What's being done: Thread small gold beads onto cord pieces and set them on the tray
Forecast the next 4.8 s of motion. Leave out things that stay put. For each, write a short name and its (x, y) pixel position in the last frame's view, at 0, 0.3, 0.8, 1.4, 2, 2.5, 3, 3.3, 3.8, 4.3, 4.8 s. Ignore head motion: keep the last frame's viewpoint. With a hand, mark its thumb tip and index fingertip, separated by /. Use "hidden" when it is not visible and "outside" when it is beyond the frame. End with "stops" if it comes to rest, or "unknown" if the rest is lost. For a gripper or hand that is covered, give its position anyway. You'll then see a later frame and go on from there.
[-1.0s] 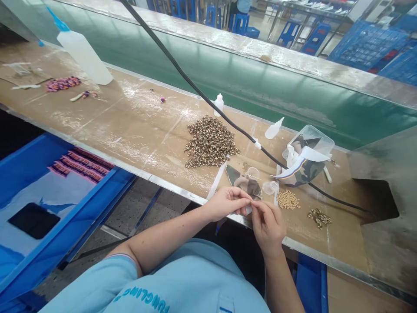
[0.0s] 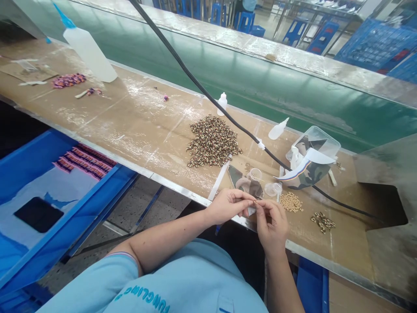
thin metal pin: (255, 203) (256, 203) (257, 198) (260, 199) (261, 199) (262, 199) (275, 191) stops
small bronze bell bead: hidden hidden hidden hidden (199, 167) (233, 190) (247, 199) (247, 200) (248, 199) (246, 201) (245, 195)
left hand: (258, 201)/(257, 202) (247, 200)/(251, 203) (198, 165)/(202, 164) (199, 168)/(201, 170) (195, 169)/(200, 166) (235, 189)/(233, 189) (247, 201)/(246, 199) (245, 202)/(246, 202) (246, 203)/(250, 202) (248, 203)/(246, 201) (248, 197)/(245, 195)
right hand: (258, 204)/(256, 204) (260, 204)/(259, 203) (258, 204)/(259, 204) (263, 202)/(266, 202) (263, 203)/(266, 202) (269, 203)/(268, 203) (280, 192)/(280, 194) stops

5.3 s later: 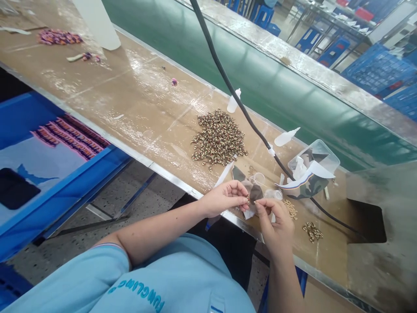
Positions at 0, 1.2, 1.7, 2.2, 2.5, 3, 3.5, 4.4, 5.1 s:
small bronze bell bead: (249, 199) (248, 197) (251, 202) (250, 206) (262, 207) (308, 225) hidden hidden hidden
left hand: (253, 200)/(245, 196) (252, 200)/(243, 196) (256, 204)/(247, 200) (255, 206)/(248, 204) (255, 212)/(251, 204) (256, 209)/(251, 207) (257, 210)/(252, 207) (257, 211)/(251, 208) (258, 205)/(252, 205)
right hand: (258, 204)/(254, 205) (253, 209)/(248, 199) (253, 208)/(254, 207) (254, 211)/(254, 208) (268, 215)/(266, 216) (312, 228)/(309, 231) (285, 219)/(282, 220) (283, 218)/(280, 220) (255, 207)/(253, 205)

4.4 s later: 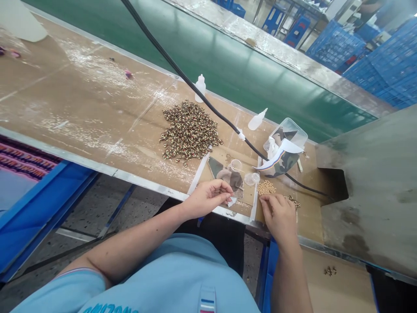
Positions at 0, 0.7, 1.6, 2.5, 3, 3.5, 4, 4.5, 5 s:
thin metal pin: hidden hidden hidden (232, 192) (235, 190) (238, 189) (255, 180) (253, 179) (251, 179)
left hand: (235, 197)/(231, 195) (234, 190)/(232, 192) (233, 192)/(231, 193) (229, 192)/(232, 194) (195, 179)/(200, 181) (184, 166)/(187, 169) (181, 167)/(187, 170) (181, 166)/(187, 167) (178, 165)/(183, 165)
right hand: (263, 198)/(261, 200) (234, 193)/(232, 191) (234, 195)/(231, 193) (235, 195)/(234, 195) (237, 195)/(238, 194) (243, 195)/(244, 194) (260, 182)/(259, 182) (257, 179)/(258, 180) (257, 179)/(258, 181)

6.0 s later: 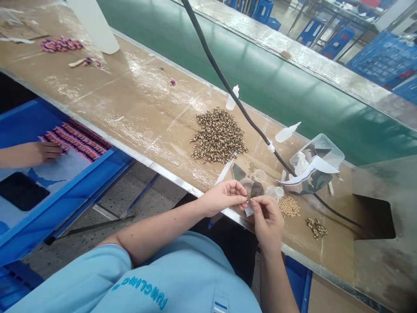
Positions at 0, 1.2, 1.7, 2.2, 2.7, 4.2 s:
left hand: (253, 199)/(244, 195) (252, 202)/(244, 198) (252, 199)/(244, 196) (252, 204)/(247, 202) (248, 204)/(247, 206) (252, 210)/(250, 208)
right hand: (254, 202)/(251, 202) (253, 206)/(248, 203) (249, 211)/(246, 199) (250, 207)/(250, 207) (252, 209)/(252, 209) (287, 218)/(285, 219)

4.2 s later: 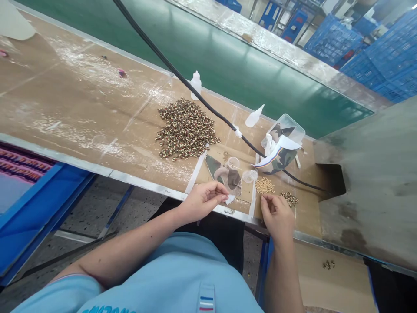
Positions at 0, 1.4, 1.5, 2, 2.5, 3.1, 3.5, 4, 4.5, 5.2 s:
thin metal pin: hidden hidden hidden hidden hidden (228, 191) (229, 189) (230, 188) (237, 187) (252, 178)
left hand: (228, 198)/(227, 197) (231, 191)/(230, 193) (230, 191)/(229, 193) (229, 191)/(230, 192) (222, 192)/(230, 193) (223, 191)/(229, 191) (207, 188)/(211, 187) (171, 159)/(175, 160) (172, 159)/(177, 160) (224, 187)/(222, 188)
right hand: (263, 198)/(262, 199) (231, 192)/(230, 192) (231, 192)/(228, 192) (229, 195)/(227, 193) (230, 194)/(228, 193) (232, 193)/(230, 193) (232, 192)/(231, 192) (232, 193)/(234, 192) (243, 188)/(243, 189) (258, 179)/(258, 180)

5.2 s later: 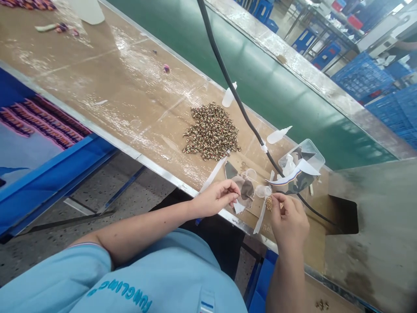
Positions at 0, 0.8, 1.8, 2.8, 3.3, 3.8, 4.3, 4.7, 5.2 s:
thin metal pin: (267, 194) (265, 193) (269, 195) (266, 194) (266, 194) (256, 197) (241, 197) hidden hidden
right hand: (275, 197)/(273, 197) (272, 194)/(270, 195) (276, 197)/(275, 199) (271, 195)/(271, 196) (271, 196)/(271, 197) (265, 200)/(264, 200) (244, 199)/(243, 200) (243, 199)/(241, 200) (243, 200)/(240, 199)

